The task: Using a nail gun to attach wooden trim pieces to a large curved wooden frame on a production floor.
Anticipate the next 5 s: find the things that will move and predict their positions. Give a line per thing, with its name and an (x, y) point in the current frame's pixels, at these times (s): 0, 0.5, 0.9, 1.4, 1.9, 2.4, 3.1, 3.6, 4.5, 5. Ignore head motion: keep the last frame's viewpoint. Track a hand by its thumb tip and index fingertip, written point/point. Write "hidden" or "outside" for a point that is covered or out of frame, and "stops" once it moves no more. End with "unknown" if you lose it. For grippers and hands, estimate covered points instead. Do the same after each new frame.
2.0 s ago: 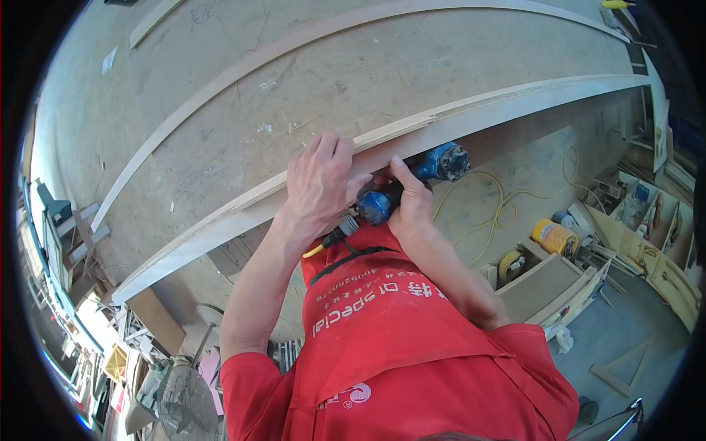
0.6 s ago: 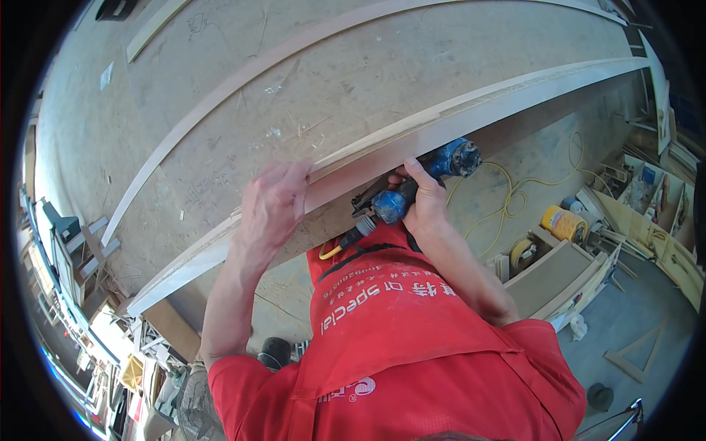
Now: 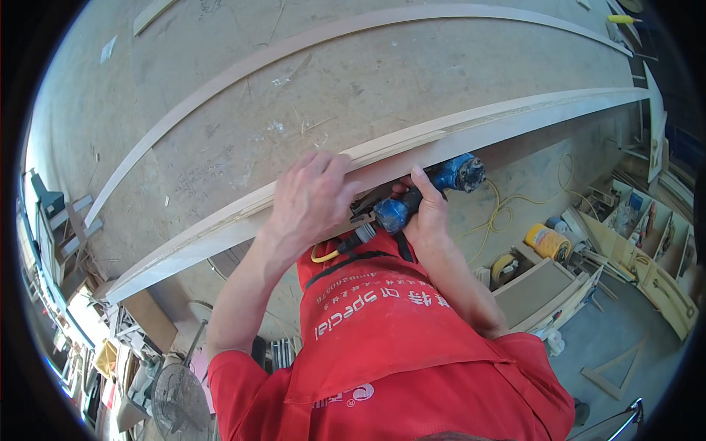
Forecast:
blue pneumatic nail gun: (439, 181) (436, 178) (435, 178) (540, 189) (424, 215) (428, 222) (446, 232) (457, 239) (427, 210) (430, 207)
short thin wooden strip: (336, 169) (334, 168) (331, 167) (326, 170) (325, 177) (325, 181) (334, 184) (335, 184) (329, 179) (332, 177)
left hand: (350, 187)/(344, 167) (364, 189)/(359, 159) (363, 188)/(354, 160) (359, 188)/(350, 166) (358, 195)/(350, 174) (356, 197)/(348, 177) (369, 202)/(360, 177) (372, 202)/(360, 178) (365, 184)/(357, 174) (365, 186)/(362, 171)
right hand: (415, 168)/(409, 170) (413, 167)/(407, 167) (415, 167)/(408, 170) (541, 204)/(522, 178) (426, 241)/(409, 218) (424, 245)/(409, 221) unknown

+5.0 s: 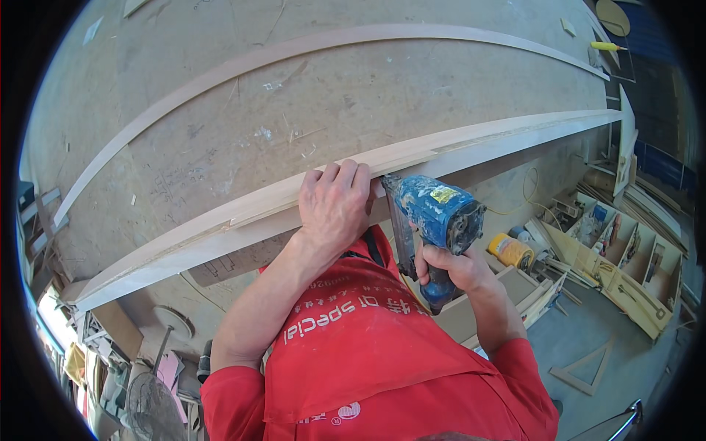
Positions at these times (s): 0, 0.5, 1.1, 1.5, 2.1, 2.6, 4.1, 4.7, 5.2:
blue pneumatic nail gun: (432, 219) (427, 210) (435, 212) (454, 209) (446, 221) (441, 242) (223, 312) (137, 326) (140, 333)
short thin wooden strip: (331, 186) (322, 177) (329, 176) (327, 173) (212, 214) (131, 298) (116, 279) (116, 276) (122, 289)
left hand: (364, 195)/(363, 181) (357, 181)/(354, 174) (364, 185)/(361, 176) (362, 185)/(351, 172) (223, 212)/(218, 203) (140, 292)/(135, 284) (130, 291)/(120, 282) (122, 278)/(119, 274) (128, 290)/(124, 285)
right hand: (423, 251)/(410, 226) (421, 237)/(405, 213) (425, 240)/(411, 220) (451, 232)/(429, 208) (445, 246)/(423, 220) (446, 270)/(426, 237) (218, 326)/(224, 292) (136, 342)/(140, 317) (138, 346)/(143, 325)

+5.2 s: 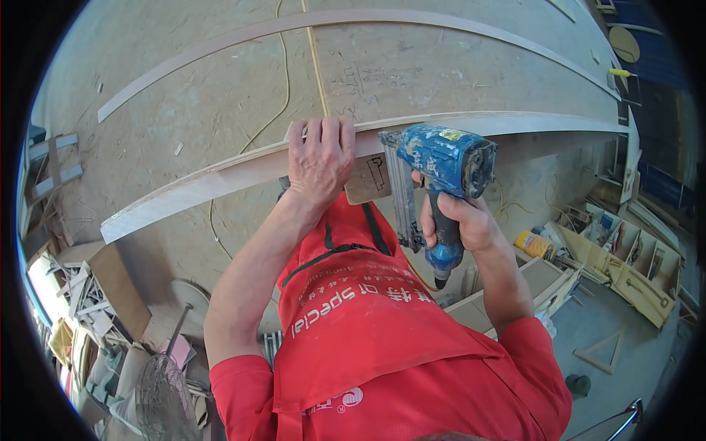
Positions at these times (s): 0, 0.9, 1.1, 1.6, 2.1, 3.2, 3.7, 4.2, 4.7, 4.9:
blue pneumatic nail gun: (441, 173) (409, 156) (400, 166) (386, 187) (388, 169) (278, 213) (166, 228) (173, 220) (175, 219) (179, 221)
short thin wooden strip: (317, 138) (301, 132) (302, 136) (286, 155) (163, 183) (150, 198) (138, 197) (145, 189) (147, 187) (152, 188)
left hand: (338, 139)/(340, 126) (341, 131)/(335, 122) (334, 140)/(330, 129) (320, 160)/(315, 144) (167, 194)/(167, 181) (160, 200)/(158, 185) (152, 200)/(149, 190) (162, 190)/(156, 185) (164, 194)/(156, 185) (168, 195)/(164, 186)
right hand: (441, 195)/(414, 175) (404, 174)/(385, 162) (400, 184)/(382, 176) (388, 200)/(372, 190) (388, 186)/(373, 171) (273, 232)/(276, 207) (156, 250)/(172, 230) (164, 245)/(172, 263) (159, 243)/(179, 222) (165, 245)/(182, 225)

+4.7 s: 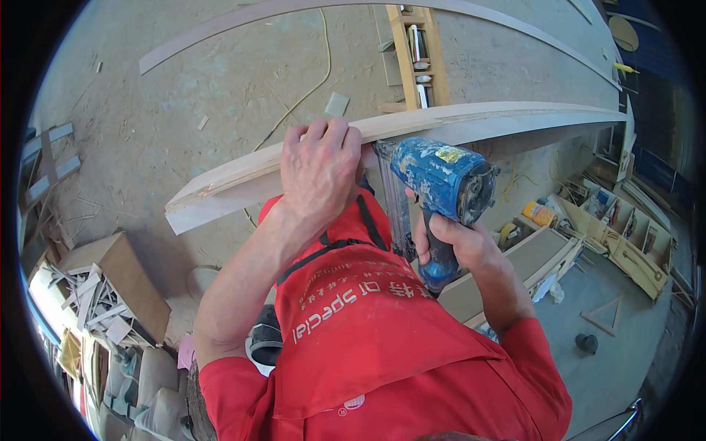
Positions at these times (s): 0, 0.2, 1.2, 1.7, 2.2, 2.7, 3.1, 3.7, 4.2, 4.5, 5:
blue pneumatic nail gun: (438, 191) (438, 193) (569, 196) (604, 191) (609, 165) (621, 166) (631, 147) (635, 123) stops
short thin wooden strip: (316, 149) (320, 152) (542, 125) (595, 102) (611, 95) (628, 108) stops
left hand: (351, 161)/(349, 146) (355, 161)/(354, 149) (547, 117)/(544, 117) (599, 103)/(596, 101) (611, 96)/(611, 95) (629, 109)/(628, 108) (632, 104)/(631, 104) (632, 103)/(632, 103) (633, 105)/(633, 103) stops
right hand: (431, 222)/(408, 195) (428, 224)/(409, 198) (564, 215)/(558, 201) (602, 196)/(597, 188) (609, 171)/(603, 165) (621, 170)/(619, 170) (631, 150)/(628, 148) (636, 127)/(635, 128) (638, 126)/(634, 121) stops

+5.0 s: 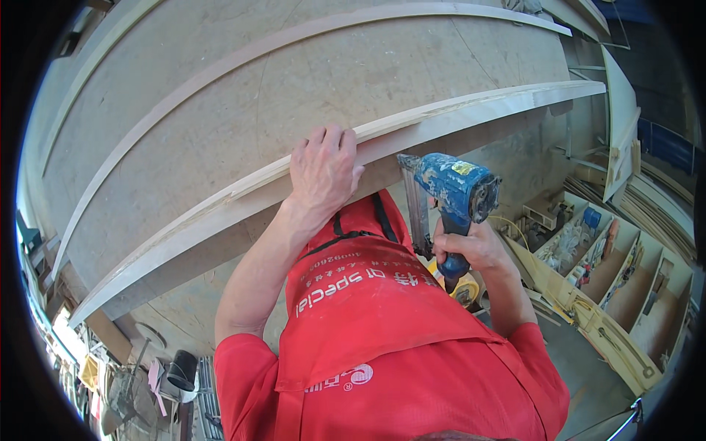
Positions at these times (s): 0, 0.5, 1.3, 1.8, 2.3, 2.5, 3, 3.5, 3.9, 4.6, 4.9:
blue pneumatic nail gun: (451, 196) (427, 177) (412, 178) (406, 186) (407, 213) (410, 214) (383, 226) (170, 291) (171, 283) (176, 282) (171, 293)
short thin wooden strip: (321, 151) (318, 154) (316, 161) (253, 174) (162, 257) (163, 255) (159, 254) (147, 257) (152, 248) (152, 250) (152, 257)
left hand: (354, 167)/(348, 143) (349, 162)/(343, 149) (345, 166)/(342, 152) (276, 173)/(277, 167) (171, 259)/(169, 250) (177, 258)/(170, 248) (182, 270)/(167, 251) (164, 264)/(156, 254) (165, 254)/(159, 246) (161, 249)/(157, 239) (162, 257)/(158, 248)
right hand: (439, 242)/(432, 205) (431, 202)/(405, 188) (415, 195)/(394, 190) (408, 203)/(389, 193) (411, 228)/(392, 211) (417, 231)/(394, 212) (385, 241)/(368, 219) (164, 310)/(176, 289) (165, 300)/(179, 281) (170, 302)/(183, 290) (166, 310)/(178, 291)

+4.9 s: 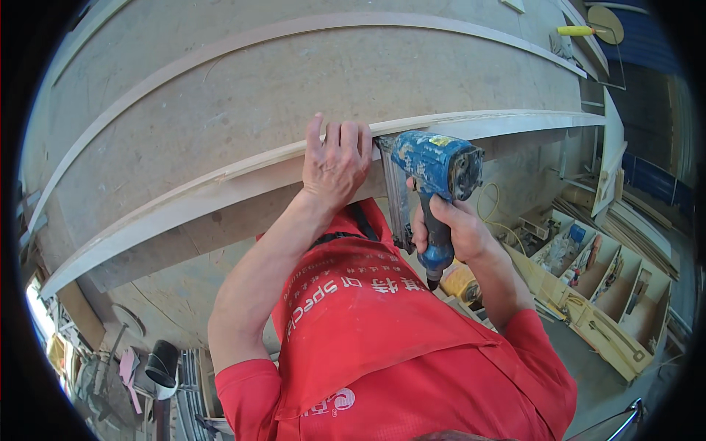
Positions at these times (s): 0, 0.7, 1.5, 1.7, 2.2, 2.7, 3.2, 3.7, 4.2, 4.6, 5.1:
blue pneumatic nail gun: (431, 175) (425, 185) (442, 226) (428, 198) (373, 213) (335, 221) (363, 196) (372, 177) (393, 176) (344, 187) (258, 210)
short thin wooden strip: (325, 143) (323, 154) (339, 184) (260, 149) (172, 218) (171, 214) (155, 206) (166, 182) (173, 186) (165, 198) (163, 201)
left hand: (356, 143)/(356, 129) (354, 154)/(354, 142) (373, 189)/(371, 178) (283, 156)/(284, 146) (192, 216)/(187, 212) (215, 204)/(208, 196) (219, 203)/(210, 185) (225, 182)/(223, 160) (225, 171)/(229, 158) (213, 181)/(215, 172) (211, 183)/(211, 178)
right hand: (433, 197)/(406, 186) (426, 205)/(404, 194) (449, 239)/(424, 225) (432, 212)/(407, 202) (373, 227)/(358, 212) (330, 230)/(325, 215) (354, 208)/(345, 194) (362, 192)/(358, 173) (385, 192)/(373, 175) (337, 207)/(327, 191) (251, 229)/(253, 217)

